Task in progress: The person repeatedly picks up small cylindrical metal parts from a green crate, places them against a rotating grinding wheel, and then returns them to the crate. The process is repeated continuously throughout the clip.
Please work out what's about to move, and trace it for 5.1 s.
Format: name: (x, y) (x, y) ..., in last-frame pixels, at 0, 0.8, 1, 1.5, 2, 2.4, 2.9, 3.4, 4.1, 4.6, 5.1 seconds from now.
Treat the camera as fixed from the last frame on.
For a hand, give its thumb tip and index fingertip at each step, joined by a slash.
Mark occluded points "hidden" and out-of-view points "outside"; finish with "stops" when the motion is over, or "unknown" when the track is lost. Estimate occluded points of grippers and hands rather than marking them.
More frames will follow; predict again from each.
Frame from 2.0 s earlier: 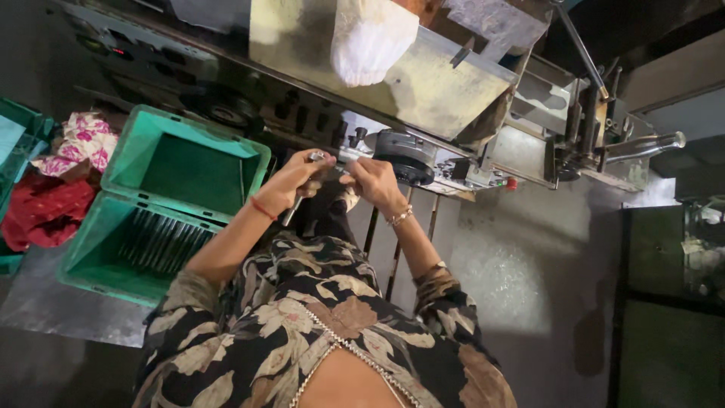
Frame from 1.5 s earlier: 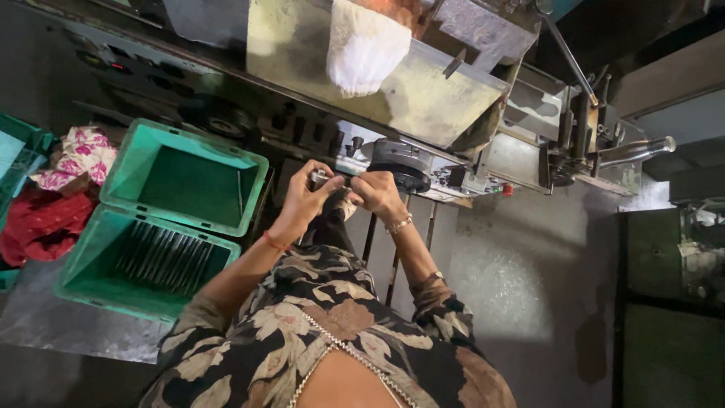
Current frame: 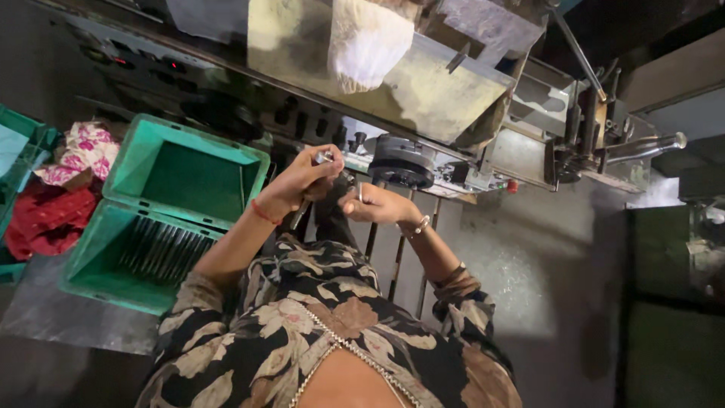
steel rod: (310, 190) (306, 202) (316, 195) (317, 192) (345, 122) outside outside outside outside outside outside
metal ring clamp with screw: (326, 158) (329, 179) (335, 173) (336, 160) (372, 79) hidden hidden hidden outside outside outside
thin metal tightening pin: (360, 193) (350, 212) (367, 207) (366, 186) hidden hidden hidden hidden hidden hidden hidden
long steel tailstock lever: (580, 56) (580, 56) (580, 56) (580, 56) (580, 56) (574, 39) (566, 56) (568, 54) (571, 49) (573, 43) (579, 49)
left hand: (341, 164)/(334, 168) (342, 195)/(338, 195) (351, 182)/(347, 182) (355, 164)/(348, 167) (389, 87)/(384, 88) outside outside outside outside outside outside
right hand: (344, 207)/(366, 214) (343, 231)/(359, 236) (350, 217)/(358, 228) (357, 192)/(370, 212) (392, 123)/(412, 130) (591, 51)/(596, 55) (597, 77)/(591, 101) (604, 76)/(596, 99) (604, 78)/(592, 95) (603, 76)/(593, 96) (603, 115)/(581, 125)

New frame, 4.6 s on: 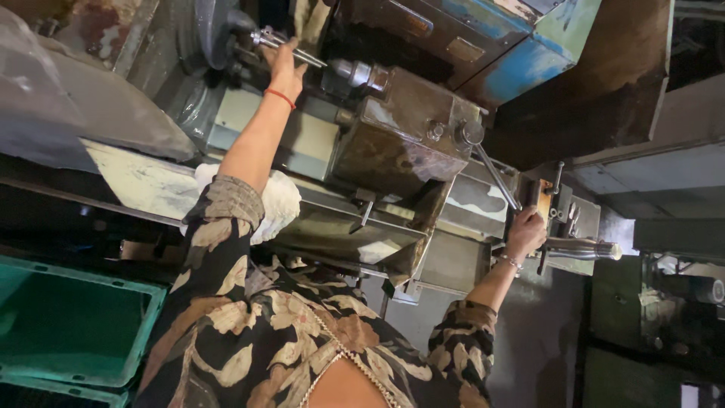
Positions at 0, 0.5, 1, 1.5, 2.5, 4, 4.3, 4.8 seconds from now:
steel rod: (287, 51) (293, 65) (269, 123) (111, 267) (139, 280) (148, 277) (142, 284) (106, 313)
metal ring clamp with screw: (257, 37) (256, 40) (259, 96) (129, 244) (137, 292) (127, 306) (119, 315) (78, 347)
thin metal tightening pin: hidden hidden hidden (408, 213) (185, 290) hidden hidden hidden
long steel tailstock lever: (498, 178) (502, 193) stops
left hand: (299, 24)/(257, 13) (287, 12)/(259, 12) (283, 107)/(280, 121) (147, 245)/(129, 251) (114, 284)/(113, 277) (157, 290)/(148, 303) (142, 295)/(136, 318) (93, 323)/(91, 347)
right hand: (535, 199)/(527, 213) (534, 240)/(514, 243) (413, 300)/(410, 292) (395, 209)/(403, 217) (170, 286)/(186, 287) (208, 286)/(210, 291) (178, 298)/(170, 306) (131, 318)/(126, 315)

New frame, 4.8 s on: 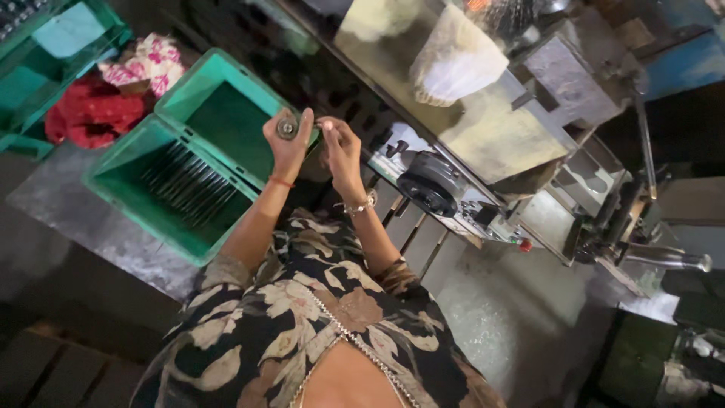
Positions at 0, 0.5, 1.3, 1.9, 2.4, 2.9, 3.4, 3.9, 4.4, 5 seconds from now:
steel rod: (287, 129) (287, 144) (273, 156) stops
steel rod: hidden hidden hidden (212, 182) (321, 148) (345, 166) (328, 171) (338, 187) (346, 188) (358, 189)
metal ring clamp with screw: (289, 128) (324, 91) (384, 163) (365, 163) (339, 136) (353, 163) (349, 141) (355, 160) (364, 163) (385, 154)
left hand: (311, 112)/(296, 133) (300, 141)/(291, 146) (210, 202)/(213, 211) (230, 182)/(225, 189) (328, 151)/(325, 135) (360, 176)/(359, 154) (368, 149)/(361, 149) (377, 170)/(367, 167) (385, 175)/(378, 173) (399, 163)/(392, 164)
right hand: (328, 126)/(319, 125) (352, 108)/(350, 103) (405, 173)/(403, 170) (385, 173)/(382, 169) (366, 152)/(362, 146) (381, 171)/(373, 179) (379, 166)/(379, 170) (381, 181)/(382, 176) (387, 186)/(388, 180) (400, 197)/(389, 201)

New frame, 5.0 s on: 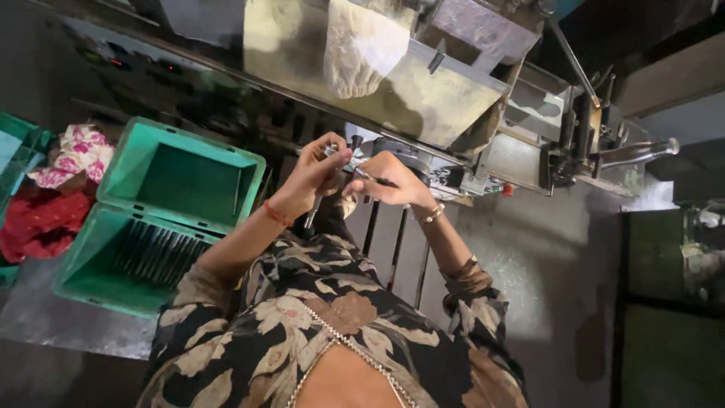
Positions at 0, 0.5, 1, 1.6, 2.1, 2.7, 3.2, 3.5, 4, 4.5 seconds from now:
steel rod: hidden hidden hidden outside outside outside outside outside outside (294, 73)
steel rod: (318, 190) (317, 170) (391, 33) outside outside outside outside outside outside outside
metal ring clamp with screw: hidden hidden hidden outside outside outside outside outside outside (298, 64)
metal ring clamp with screw: (331, 150) (332, 135) outside hidden hidden outside outside outside outside outside
thin metal tightening pin: (378, 180) (378, 160) hidden hidden hidden hidden hidden hidden hidden hidden
long steel tailstock lever: (574, 62) (574, 62) (574, 62) (559, 64) (560, 64) (562, 61) (561, 61) (567, 53) (573, 61) (573, 61)
left hand: (346, 153)/(341, 156) (352, 133)/(345, 137) outside outside outside outside outside outside outside (318, 64)/(304, 67)
right hand: (356, 184)/(349, 191) (363, 158)/(361, 171) (517, 70)/(515, 72) (592, 78)/(583, 102) (596, 78)/(589, 102) (598, 78)/(591, 98) (589, 86)/(581, 104) (595, 84)/(591, 91) (482, 190)/(467, 197) (468, 152)/(463, 156)

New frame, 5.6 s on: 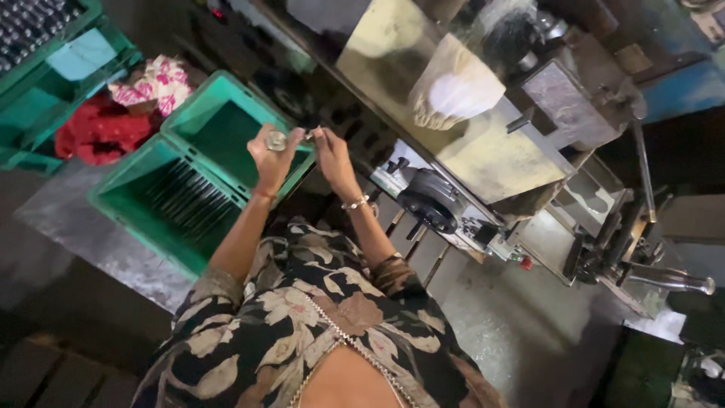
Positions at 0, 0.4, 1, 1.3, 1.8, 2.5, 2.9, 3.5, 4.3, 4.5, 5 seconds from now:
steel rod: (275, 142) (245, 136) (235, 134) (249, 150) (288, 153) (279, 171) stops
steel rod: hidden hidden hidden hidden hidden hidden hidden (241, 188) (356, 165) (351, 188) (328, 197)
metal ring clamp with screw: (278, 141) (245, 134) (232, 132) (230, 128) (313, 105) (377, 189) (372, 189) (348, 184) (364, 161) (358, 185) (360, 169)
left hand: (299, 126)/(280, 142) (264, 116)/(258, 139) (250, 115)/(241, 136) (248, 114)/(250, 131) (291, 161)/(288, 155) (210, 213)/(203, 220) (238, 234)/(233, 237) (253, 187)/(247, 190) (372, 176)/(371, 158) (368, 195)/(367, 175) (374, 178)/(367, 178)
right hand: (315, 126)/(305, 137) (283, 129)/(277, 129) (276, 131)/(269, 126) (269, 127)/(266, 122) (344, 123)/(345, 118) (399, 193)/(395, 191) (396, 202)/(392, 199) (373, 194)/(369, 190) (394, 181)/(387, 176) (385, 178)/(373, 190) (369, 195)/(383, 194)

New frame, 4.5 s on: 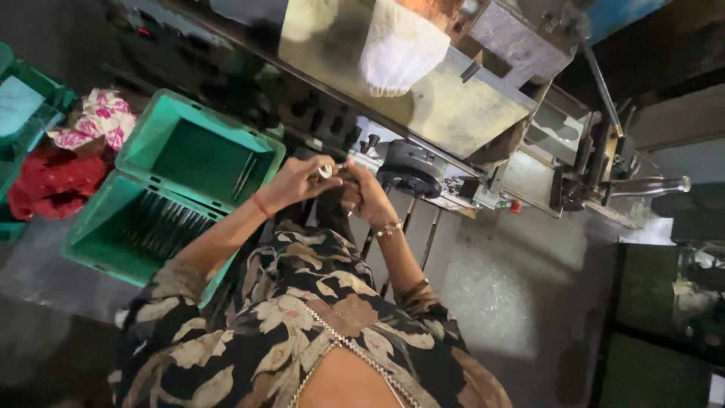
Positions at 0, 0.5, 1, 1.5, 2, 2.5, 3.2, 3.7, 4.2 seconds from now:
steel rod: (319, 177) (299, 191) (321, 195) (324, 192) (328, 207) (338, 201) (342, 91) outside outside
metal ring clamp with screw: (326, 171) (324, 155) (333, 169) (340, 165) (348, 171) (356, 174) (368, 58) hidden hidden
long steel tailstock lever: (604, 90) (604, 90) (604, 90) (604, 90) (604, 90) (604, 90) (604, 90) (588, 86) (579, 98)
left hand: (338, 179)/(332, 159) (340, 160)/(333, 162) (356, 177)/(347, 172) (357, 174)/(352, 174) (362, 178)/(355, 179) (370, 180)/(365, 180) (385, 70)/(378, 67) outside outside
right hand: (353, 158)/(344, 173) (340, 178)/(354, 174) (353, 195)/(366, 183) (360, 200)/(360, 200) (371, 211)/(373, 219) (370, 219)/(384, 221) (523, 108)/(520, 116) (620, 106)/(616, 122) (615, 119)/(601, 140)

